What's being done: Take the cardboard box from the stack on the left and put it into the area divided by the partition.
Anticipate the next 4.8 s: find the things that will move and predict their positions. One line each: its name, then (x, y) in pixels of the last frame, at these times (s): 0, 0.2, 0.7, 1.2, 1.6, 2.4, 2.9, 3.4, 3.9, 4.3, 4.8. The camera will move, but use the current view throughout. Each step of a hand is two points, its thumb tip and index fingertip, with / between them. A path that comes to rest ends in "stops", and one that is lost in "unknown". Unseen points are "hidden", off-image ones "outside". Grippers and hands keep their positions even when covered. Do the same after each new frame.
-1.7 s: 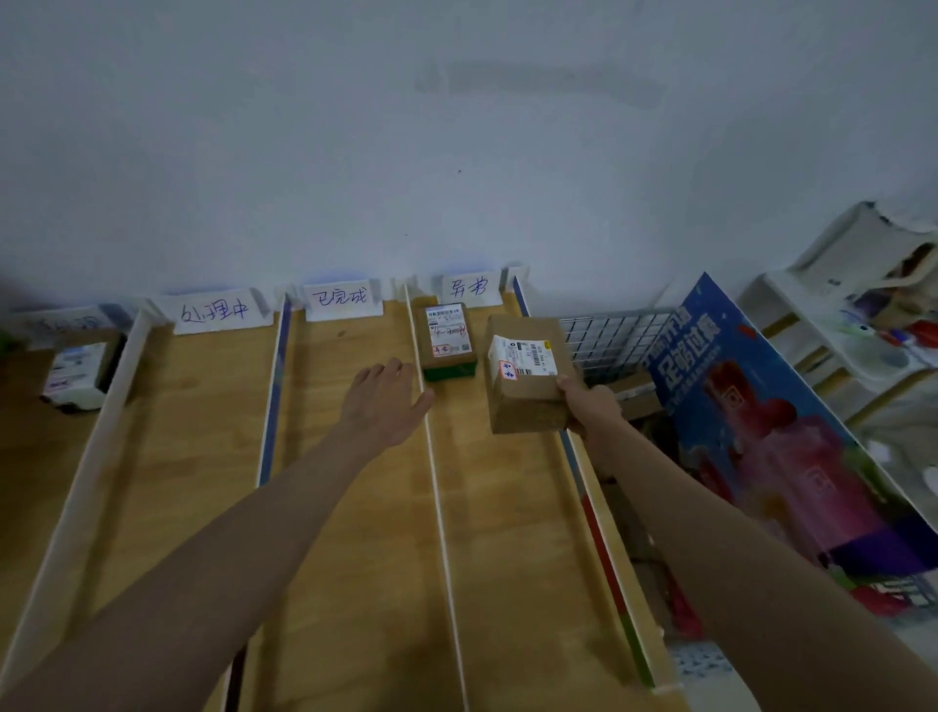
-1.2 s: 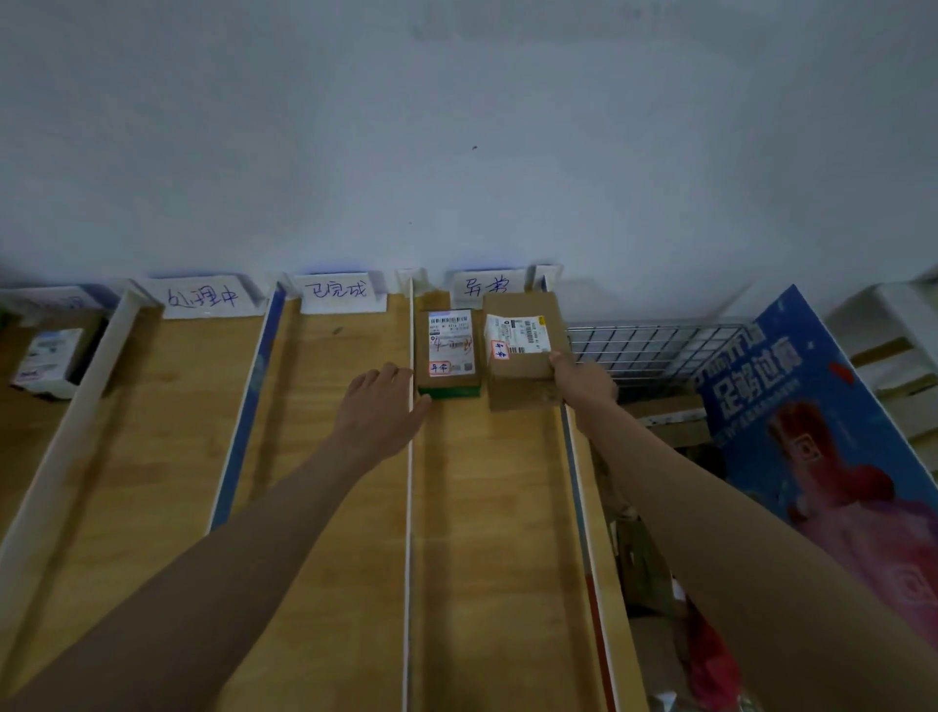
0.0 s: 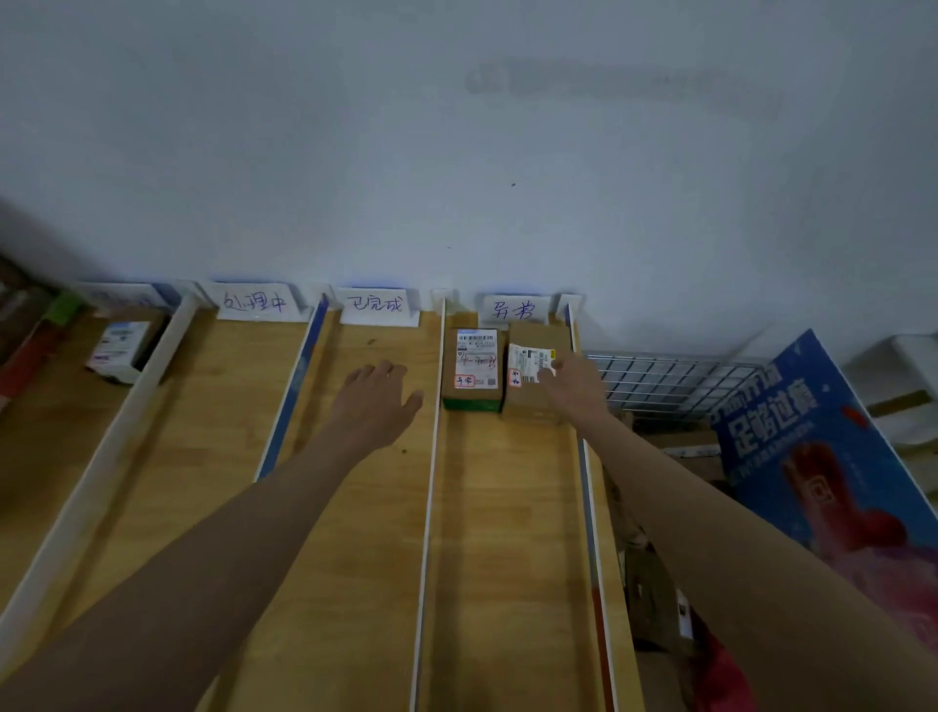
left hand: (420, 388)/(403, 367) (362, 386)/(344, 361) outside outside outside outside outside outside outside outside (95, 709)/(136, 600)
right hand: (545, 371)/(550, 377) (483, 373)/(495, 351) (131, 491)/(178, 441) outside outside outside outside outside outside outside outside

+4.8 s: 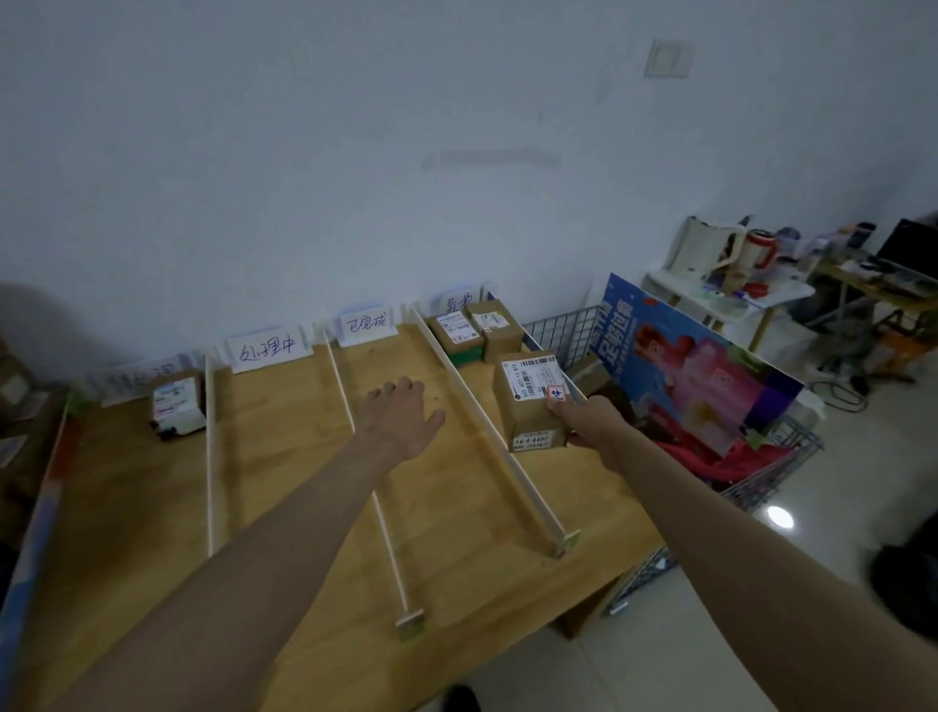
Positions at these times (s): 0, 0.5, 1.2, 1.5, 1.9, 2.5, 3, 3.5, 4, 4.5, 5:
small brown box with side sticker: (532, 399) (527, 366) (485, 370) stops
left hand: (442, 407)/(417, 388) (455, 375)/(435, 367) (448, 380)/(427, 374) (442, 388)/(421, 383) (437, 390)/(415, 387) (288, 433)/(256, 431) outside outside outside outside outside
right hand: (548, 403)/(560, 410) (538, 362)/(544, 375) (498, 366)/(501, 376) (491, 369)/(494, 379) (493, 358)/(501, 365) (376, 373)/(375, 355) (175, 484)/(195, 453) outside outside outside outside

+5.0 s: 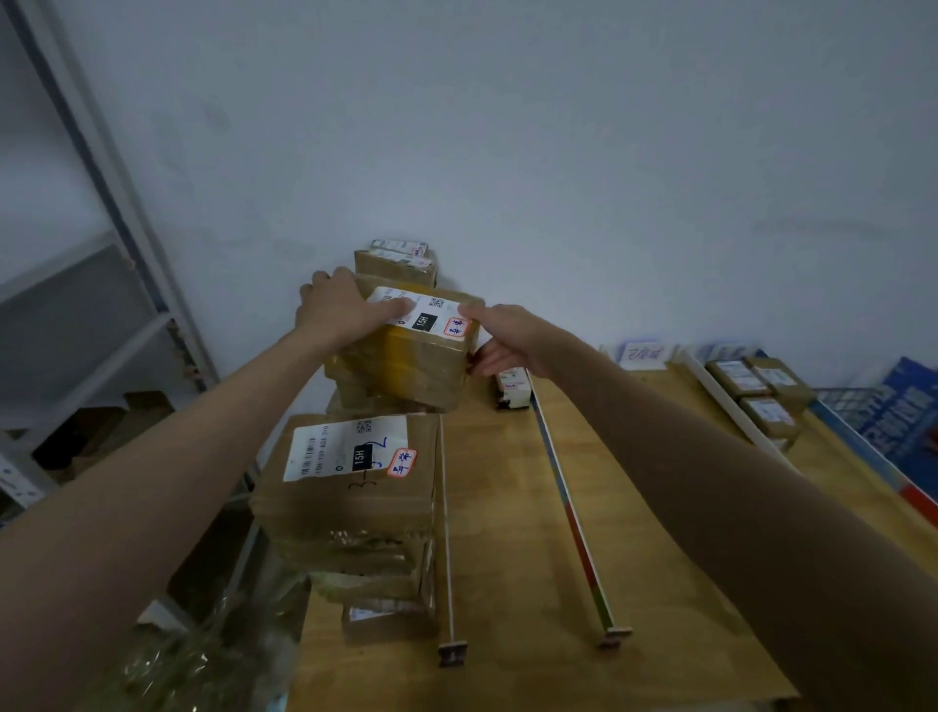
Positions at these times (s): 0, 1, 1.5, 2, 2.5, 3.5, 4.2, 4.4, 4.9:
brown box with yellow tape: (410, 344) (661, 468) (820, 511) (918, 522) (920, 478) (836, 429) (818, 426) stops
left hand: (411, 302)/(355, 278) (625, 424)/(593, 387) (747, 482)/(710, 450) (861, 493)/(809, 466) (860, 450)/(820, 436) (820, 427)/(786, 418) (814, 429)/(779, 421) (816, 421)/(779, 411) (778, 422)/(734, 412)
right hand: (460, 308)/(476, 322) (701, 477)/(713, 504) (881, 525)/(899, 554) outside outside (871, 424)/(874, 439) (850, 427)/(858, 439) (865, 406)/(867, 410) (825, 397)/(805, 380)

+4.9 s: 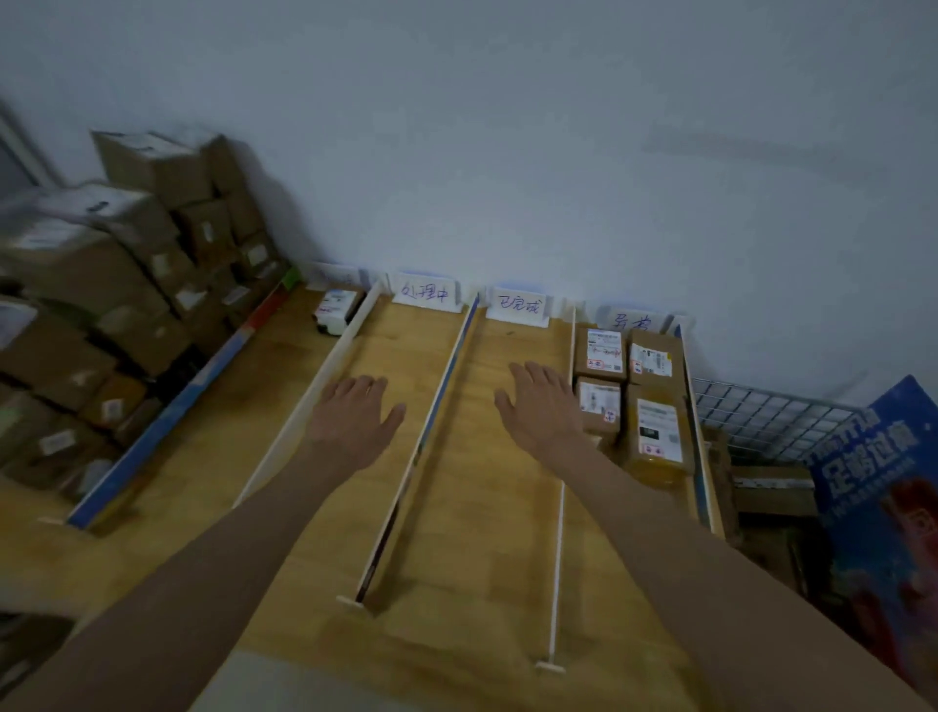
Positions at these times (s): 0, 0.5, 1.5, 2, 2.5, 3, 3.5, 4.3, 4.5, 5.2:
wide brown box with handwritten numbers: outside outside outside outside outside outside (29, 477) (392, 586) (483, 568) (623, 528)
left hand: (401, 402)/(382, 379) (91, 445)/(74, 418) outside outside outside outside (15, 408)/(78, 369) (320, 512)/(339, 466) (408, 500)/(416, 460) (526, 474)/(517, 456)
right hand: (500, 387)/(514, 362) (228, 412)/(267, 387) (34, 267)/(94, 267) outside outside outside (57, 491)/(134, 520) (423, 616)/(469, 645) (515, 601)/(542, 630) (647, 560)/(663, 585)

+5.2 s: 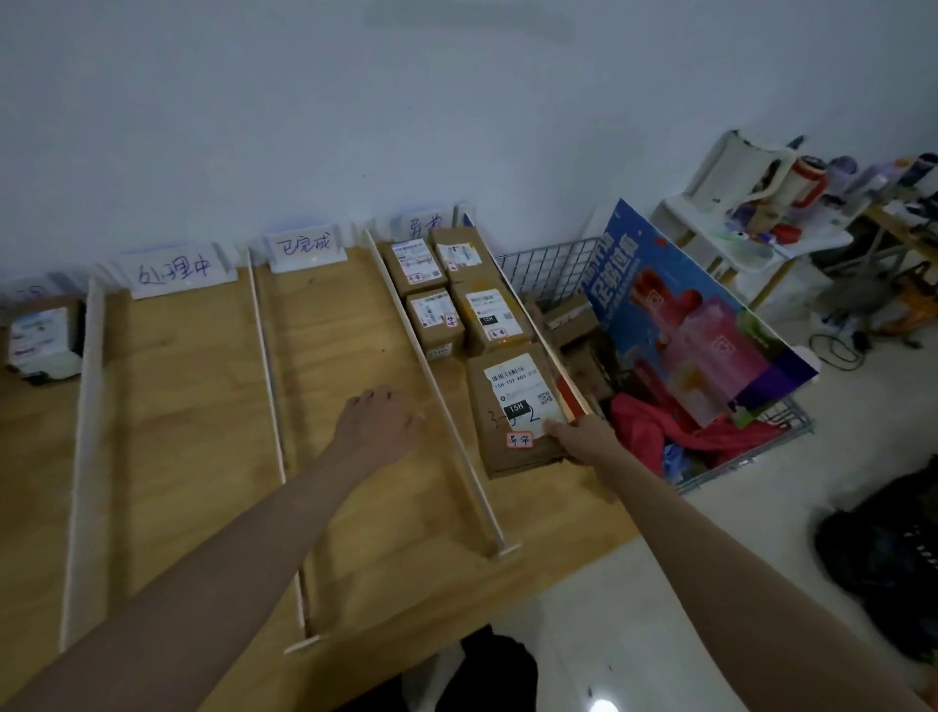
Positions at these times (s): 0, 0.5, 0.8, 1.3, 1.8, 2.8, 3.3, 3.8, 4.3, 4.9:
wide brown box with handwritten numbers: (517, 408) (495, 413) (484, 410) (471, 411) (467, 399) (462, 390) (471, 372) stops
left hand: (421, 410)/(400, 399) (447, 428)/(419, 423) (443, 427)/(415, 422) (453, 431)/(431, 422) (455, 441)/(428, 415) (448, 451)/(426, 418) (421, 406)/(391, 395) (89, 469)/(56, 467) outside outside
right hand: (545, 421)/(560, 432) (525, 420)/(533, 431) (513, 415)/(522, 426) (499, 415)/(509, 426) (494, 404)/(500, 412) (489, 394)/(490, 402) (481, 357)/(487, 351) (223, 394)/(230, 363) outside outside

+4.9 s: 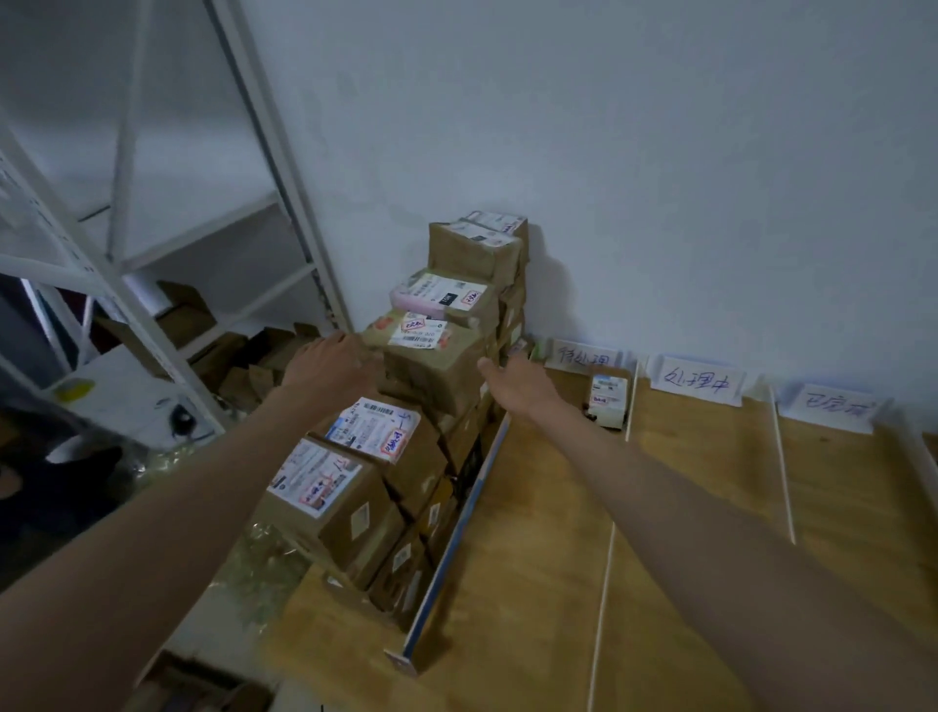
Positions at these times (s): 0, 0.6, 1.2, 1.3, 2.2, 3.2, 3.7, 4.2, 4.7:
long brown box with tilted label: (427, 357) (423, 355) (490, 371) (535, 398) outside (893, 488) (831, 453) (831, 439) (900, 436)
left hand: (380, 353)/(365, 348) (390, 330)/(372, 335) (468, 300)/(465, 296) (502, 315)/(495, 305) (811, 605)/(766, 557) (821, 471)/(788, 448) (774, 468)/(746, 451) (762, 470)/(733, 451) (763, 455)/(731, 431)
right hand: (480, 353)/(514, 355) (445, 336)/(475, 345) (512, 361)/(540, 396) (556, 402)/(584, 418) outside (903, 493)/(909, 521) (838, 462)/(849, 490) (847, 447)/(860, 458) (880, 470)/(889, 443)

